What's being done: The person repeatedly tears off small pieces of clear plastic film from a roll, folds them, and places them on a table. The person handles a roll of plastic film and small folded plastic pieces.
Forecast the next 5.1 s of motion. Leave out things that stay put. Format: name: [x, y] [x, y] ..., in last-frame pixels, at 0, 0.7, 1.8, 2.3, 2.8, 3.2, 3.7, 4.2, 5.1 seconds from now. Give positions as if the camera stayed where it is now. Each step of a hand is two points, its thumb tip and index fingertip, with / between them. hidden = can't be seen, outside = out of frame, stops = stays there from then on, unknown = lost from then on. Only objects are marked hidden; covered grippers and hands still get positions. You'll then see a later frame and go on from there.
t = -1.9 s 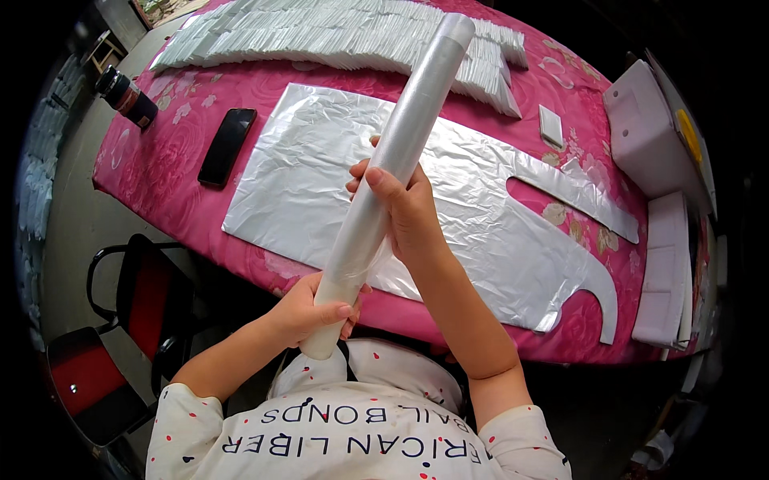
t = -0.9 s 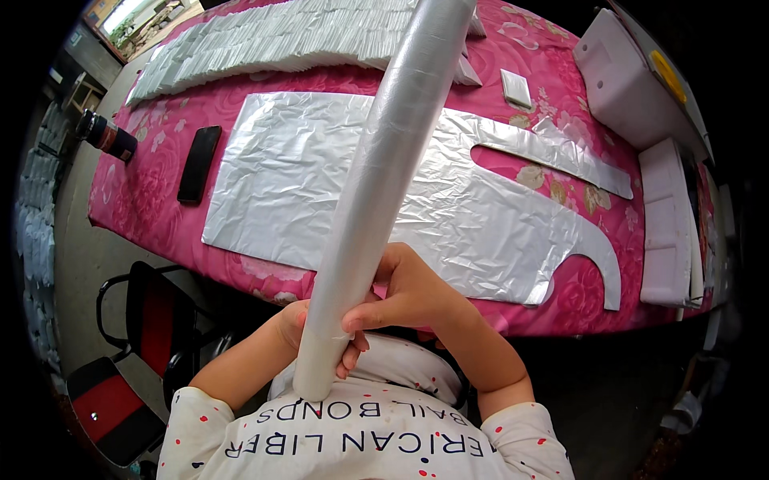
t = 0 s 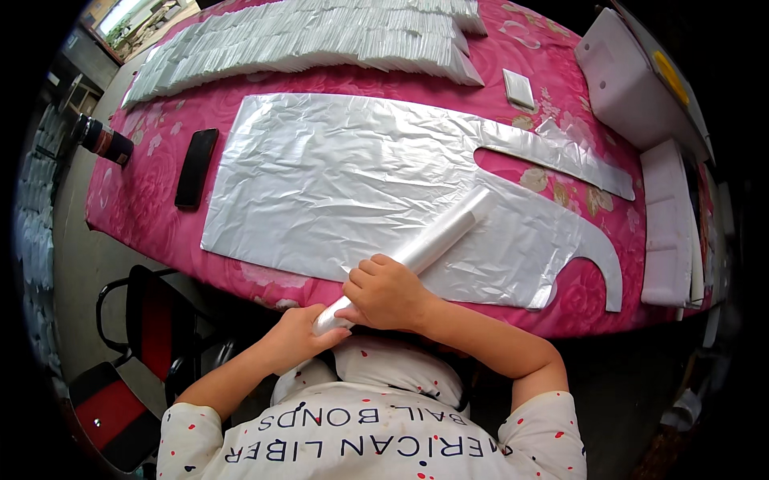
cream plastic tube (roller): [379, 282] [370, 291] [410, 230] [409, 226] [478, 194] [441, 255] [429, 160] [421, 181] [421, 181]
thin translucent plastic apron: [408, 258] [396, 269] [416, 228] [424, 214] [421, 222] [422, 222] [419, 229] [418, 233] [421, 212]
left hand: [346, 336]/[333, 327] [337, 336]/[331, 328] [392, 259]/[405, 221] [396, 337]/[411, 279] [411, 338]/[426, 285] [391, 329]/[424, 298] [403, 326]/[430, 303] [379, 326]/[406, 307] [409, 244]/[398, 200]
right hand: [342, 314]/[356, 294] [466, 206]/[469, 215] [465, 158]/[471, 161] [462, 158]/[474, 134] [498, 228]/[498, 191] [482, 283]/[467, 248] [460, 182]/[442, 153] [434, 290]/[405, 270] [430, 237]/[432, 244]

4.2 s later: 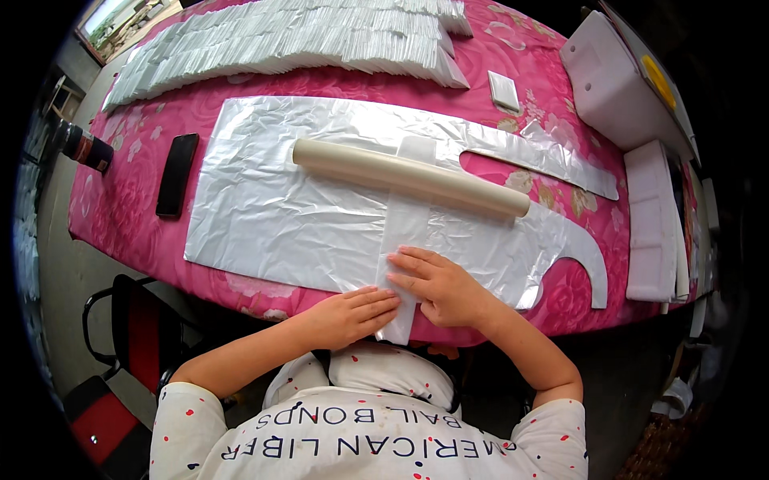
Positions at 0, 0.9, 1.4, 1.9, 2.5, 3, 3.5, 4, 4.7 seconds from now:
thin translucent plastic apron: [405, 238] [408, 217] [409, 218] [411, 213] [404, 262] [406, 268] [408, 269] [406, 274] [403, 278]
left hand: [368, 331]/[395, 311] [397, 250]/[385, 205] unknown
right hand: [422, 294]/[393, 275] [418, 242]/[419, 248] [416, 258]/[428, 246] [423, 257]/[409, 224] [416, 295]/[405, 285] [416, 309]/[405, 298] [421, 309]/[410, 298] [419, 320]/[411, 313] [414, 334]/[413, 321]

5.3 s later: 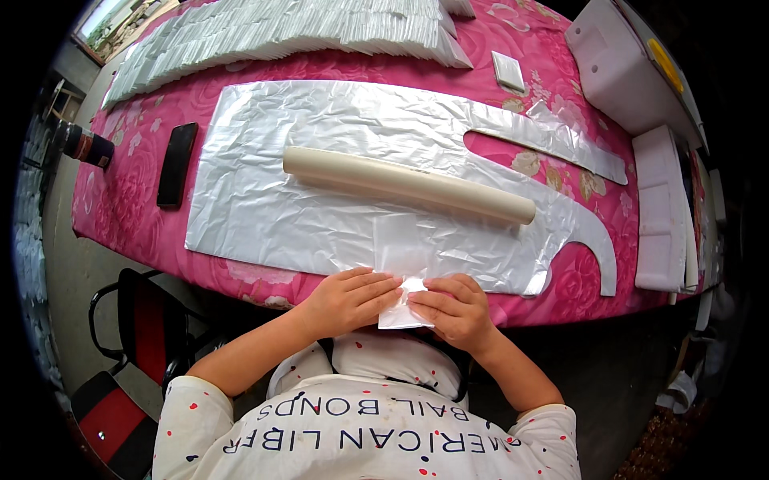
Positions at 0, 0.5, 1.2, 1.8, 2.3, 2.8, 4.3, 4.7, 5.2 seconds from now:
thin translucent plastic apron: [402, 271] [394, 278] [391, 279] [393, 251] [391, 255] [397, 257] [391, 314] [402, 293] [433, 269]
left hand: [382, 307]/[396, 292] [376, 304]/[387, 290] [370, 309]/[387, 292] [381, 271]/[360, 223] [378, 282]/[372, 224] [416, 294]/[396, 225] [366, 326]/[384, 306] [371, 318]/[386, 308] [377, 313]/[384, 296]
right hand: [423, 311]/[416, 303] [420, 304]/[409, 291] [418, 298]/[409, 286] [404, 257]/[416, 270] [398, 260]/[414, 269] [403, 273]/[416, 278] [392, 321]/[398, 311] [404, 308]/[407, 295] [448, 273]/[452, 269]

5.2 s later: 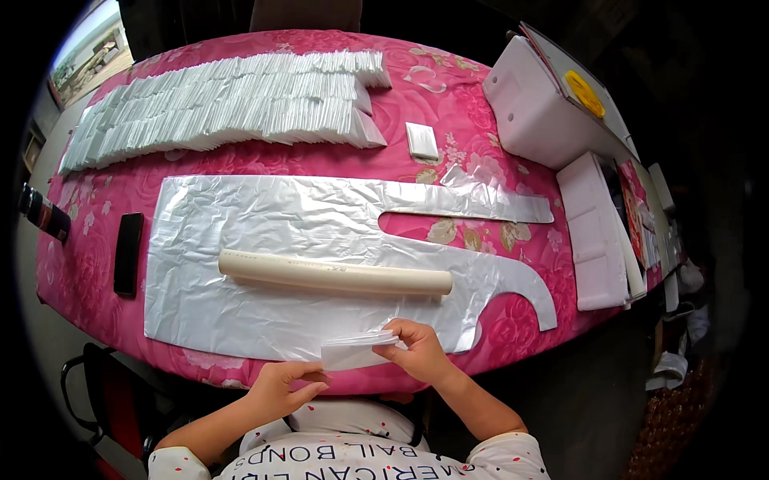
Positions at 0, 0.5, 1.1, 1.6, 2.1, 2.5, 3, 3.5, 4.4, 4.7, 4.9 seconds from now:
cream plastic tube (roller): [335, 276] [335, 276] [322, 289] [341, 273] [364, 297] [365, 312] [371, 314] [366, 310] stops
thin translucent plastic apron: [357, 349] [422, 141] stops
thin translucent plastic apron: [330, 246] [330, 246] [330, 246] [330, 246] [330, 246] [330, 246] [339, 265] [310, 278] [293, 269] stops
left hand: [320, 387]/[324, 372] [327, 376]/[335, 361] [341, 358]/[345, 322] [357, 354]/[348, 300] [384, 341]/[373, 289] [381, 349]/[380, 313] [393, 345]/[397, 307] [252, 306]/[253, 307] [352, 313]/[354, 276] stops
right hand: [376, 347]/[379, 342] [433, 143]/[436, 136] [410, 305]/[406, 285] [396, 324]/[403, 288] [419, 311]/[424, 278] [528, 278]/[533, 265] [489, 301]/[495, 299] [372, 393]/[384, 379] [367, 398]/[379, 394] [366, 280]/[372, 297] [379, 198]/[367, 213]

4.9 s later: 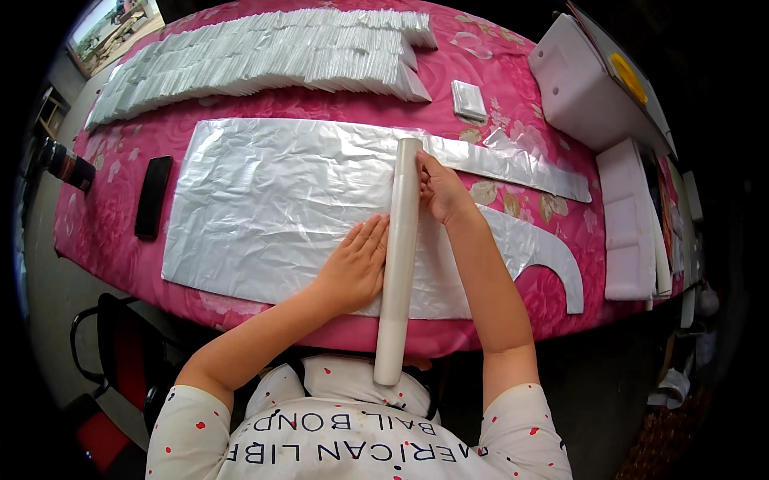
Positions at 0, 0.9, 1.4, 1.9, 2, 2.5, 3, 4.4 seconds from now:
cream plastic tube (roller): [401, 258] [402, 261] [402, 261] [402, 261] [401, 261] [378, 252] [240, 233] [284, 226]
thin translucent plastic apron: [322, 214] [322, 213] [304, 201] [296, 207] [296, 207] [273, 208] [229, 219] [291, 188]
left hand: [384, 265]/[387, 227] [382, 265]/[386, 227] [389, 264]/[393, 227] [381, 213]/[398, 193] [382, 175]/[398, 173] [317, 166]/[344, 179] [167, 279]/[180, 271] [294, 347]/[298, 328]
right hand: [422, 152]/[408, 166] [551, 118]/[546, 109] [205, 210]/[199, 204] [419, 266]/[411, 244] [426, 274]/[421, 251] [362, 294]/[355, 246] [254, 265]/[238, 227] [254, 206]/[266, 179]

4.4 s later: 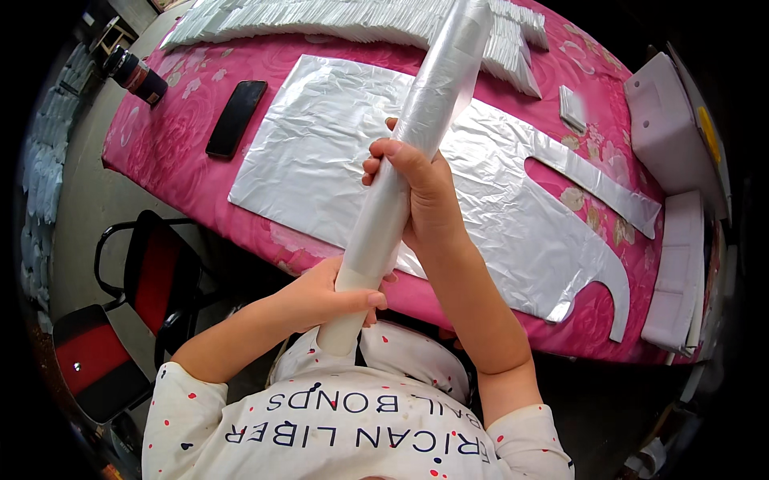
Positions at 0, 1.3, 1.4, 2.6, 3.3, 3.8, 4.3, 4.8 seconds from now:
cream plastic tube (roller): [400, 174] [389, 262] [388, 262] [436, 239] [449, 232] [573, 210] [470, 235] [490, 159]
thin translucent plastic apron: [415, 138] [415, 241] [415, 241] [473, 212] [478, 204] [479, 210] [468, 212] [464, 222]
left hand: [381, 302]/[381, 283] [357, 308]/[358, 315] [357, 308]/[358, 315] [408, 245]/[423, 217] [433, 333]/[451, 281] [426, 330]/[464, 286] [436, 317]/[466, 298] [424, 322]/[456, 304]
right hand: [392, 140]/[391, 122] [490, 176]/[484, 179] [484, 180]/[480, 184] [544, 155]/[546, 158] [467, 242]/[470, 210] [564, 230]/[580, 204] [489, 256]/[486, 222] [503, 184]/[499, 152]

